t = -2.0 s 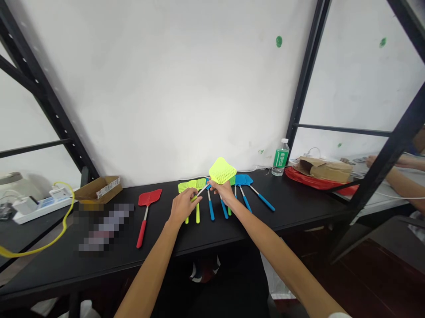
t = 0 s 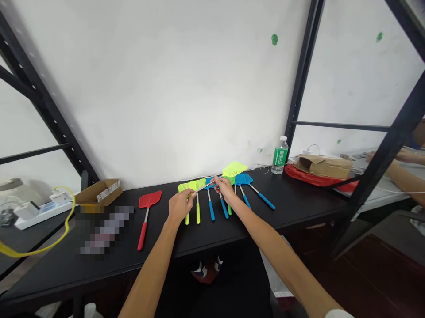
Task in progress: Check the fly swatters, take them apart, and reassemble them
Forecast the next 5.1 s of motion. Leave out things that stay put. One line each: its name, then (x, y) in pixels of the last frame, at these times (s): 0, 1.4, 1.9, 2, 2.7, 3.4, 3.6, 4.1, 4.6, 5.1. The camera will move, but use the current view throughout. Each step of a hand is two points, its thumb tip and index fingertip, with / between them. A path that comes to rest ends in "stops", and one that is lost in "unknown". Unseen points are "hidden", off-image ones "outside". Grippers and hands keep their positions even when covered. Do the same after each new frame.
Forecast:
neon yellow telescopic fly swatter: (214, 181) (214, 180) (210, 183) (207, 185) (205, 184) (207, 184) (208, 182) (207, 182) (202, 177) (197, 181)
left hand: (194, 193)/(194, 195) (184, 191)/(185, 193) (192, 194)/(191, 190) (194, 195)/(193, 192) (181, 192)/(182, 193) (191, 193)/(190, 193) (183, 191)/(183, 192) (175, 190)/(175, 190) (182, 188)/(184, 189) (162, 185)/(167, 193)
right hand: (215, 175)/(211, 182) (219, 172)/(215, 180) (217, 174)/(212, 181) (213, 176)/(209, 183) (224, 170)/(220, 177) (214, 175)/(210, 183) (224, 169)/(220, 178) (233, 168)/(226, 176) (226, 170)/(224, 173) (223, 172)/(221, 174)

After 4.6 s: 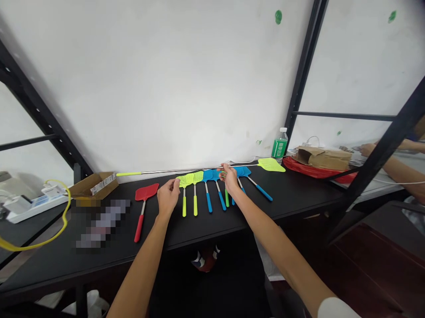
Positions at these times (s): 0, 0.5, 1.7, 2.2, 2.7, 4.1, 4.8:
neon yellow telescopic fly swatter: (199, 170) (194, 173) (190, 183) (191, 182) (191, 182) (188, 183) (185, 183)
left hand: (178, 181)/(181, 181) (158, 178)/(163, 186) (149, 185)/(160, 189) (153, 184)/(159, 193) (153, 183)/(159, 193) (156, 180)/(162, 192) (157, 182)/(161, 192)
right hand: (224, 162)/(221, 165) (220, 164)/(219, 166) (234, 163)/(225, 168) (233, 165)/(225, 168) (234, 166)/(226, 167) (230, 163)/(219, 170) (235, 162)/(224, 166)

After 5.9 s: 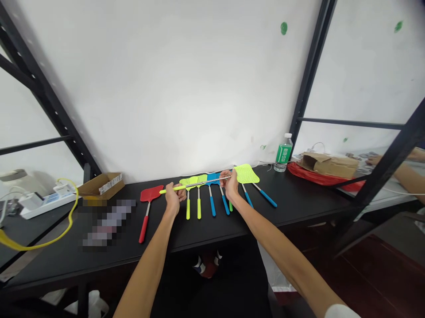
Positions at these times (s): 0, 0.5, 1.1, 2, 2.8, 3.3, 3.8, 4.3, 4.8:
neon yellow telescopic fly swatter: (211, 181) (219, 181) (220, 182) (188, 179) (182, 193) (181, 183) stops
red telescopic fly swatter: (147, 210) (147, 210) (147, 210) (147, 210) (147, 210) (147, 210) (159, 210) (159, 197) (198, 188)
left hand: (175, 181)/(178, 193) (173, 183)/(175, 194) (191, 184)/(189, 199) (191, 188)/(190, 190) (184, 196)/(180, 191) (172, 193)/(167, 190) (168, 199)/(168, 192) (164, 189)/(166, 176) (200, 189)/(202, 182)
right hand: (235, 167)/(223, 175) (240, 167)/(228, 173) (223, 170)/(210, 182) (208, 178)/(206, 183) (203, 188)/(208, 195) (205, 188)/(206, 195) (204, 188)/(207, 194) (206, 187)/(207, 193) (213, 174)/(212, 179)

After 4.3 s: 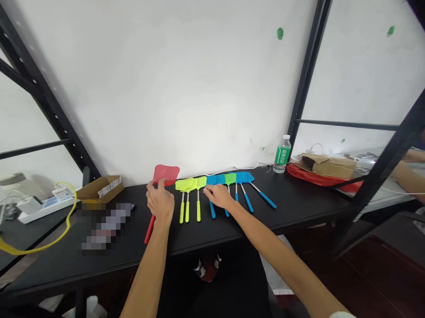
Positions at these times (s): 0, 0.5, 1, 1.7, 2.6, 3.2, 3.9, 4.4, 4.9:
red telescopic fly swatter: (159, 200) (198, 191) (206, 184) (208, 185) (212, 181) (211, 181) (210, 184) (211, 180) (213, 180)
left hand: (164, 192)/(166, 179) (200, 192)/(201, 184) (200, 194)/(198, 192) (198, 192)/(197, 197) (196, 192)/(194, 192) (183, 192)/(182, 193) (189, 194)/(188, 193) (180, 191)/(179, 191) (180, 191)/(180, 190)
right hand: (205, 189)/(206, 196) (212, 176)/(212, 181) (209, 180)/(208, 181) (208, 181)/(210, 183) (213, 177)/(214, 180) (222, 172)/(223, 174) (212, 177)/(209, 186) (229, 167)/(225, 175) (222, 170)/(219, 177)

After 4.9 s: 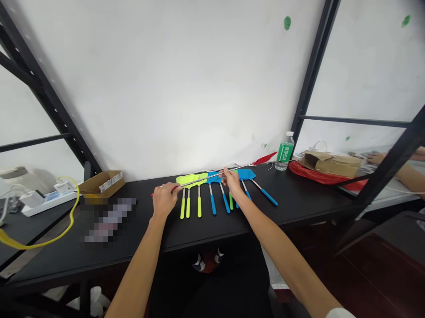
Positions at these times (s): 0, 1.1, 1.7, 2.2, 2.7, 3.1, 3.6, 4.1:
red telescopic fly swatter: (214, 176) (210, 176) (207, 176) (204, 172) (194, 184) (192, 186) stops
left hand: (180, 187)/(181, 186) (163, 185)/(166, 184) (159, 184)/(156, 177) (167, 182)/(173, 192) (137, 189)/(147, 196) (134, 192)/(144, 198) (145, 188)/(149, 195) (143, 191)/(146, 198)
right hand: (223, 166)/(220, 173) (244, 162)/(238, 169) (247, 162)/(239, 167) (243, 163)/(237, 168) (242, 164)/(236, 165) (251, 166)/(238, 171) (241, 166)/(229, 173) (247, 165)/(237, 166)

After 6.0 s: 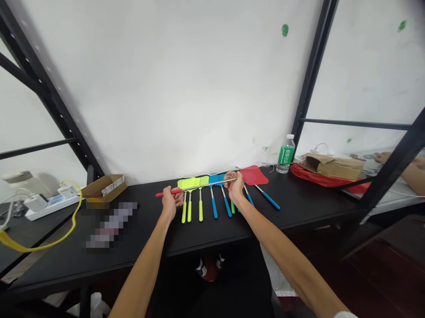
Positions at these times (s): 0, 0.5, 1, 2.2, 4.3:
red telescopic fly swatter: (212, 184) (221, 177) (225, 179) (177, 178) (176, 199)
left hand: (171, 183)/(174, 196) (188, 179)/(190, 191) (187, 185)/(184, 196) (166, 191)/(171, 188) (196, 215)/(194, 204)
right hand: (238, 170)/(229, 174) (235, 165)/(224, 171) (246, 166)/(234, 165) (205, 184)/(206, 193) (322, 187)/(305, 186)

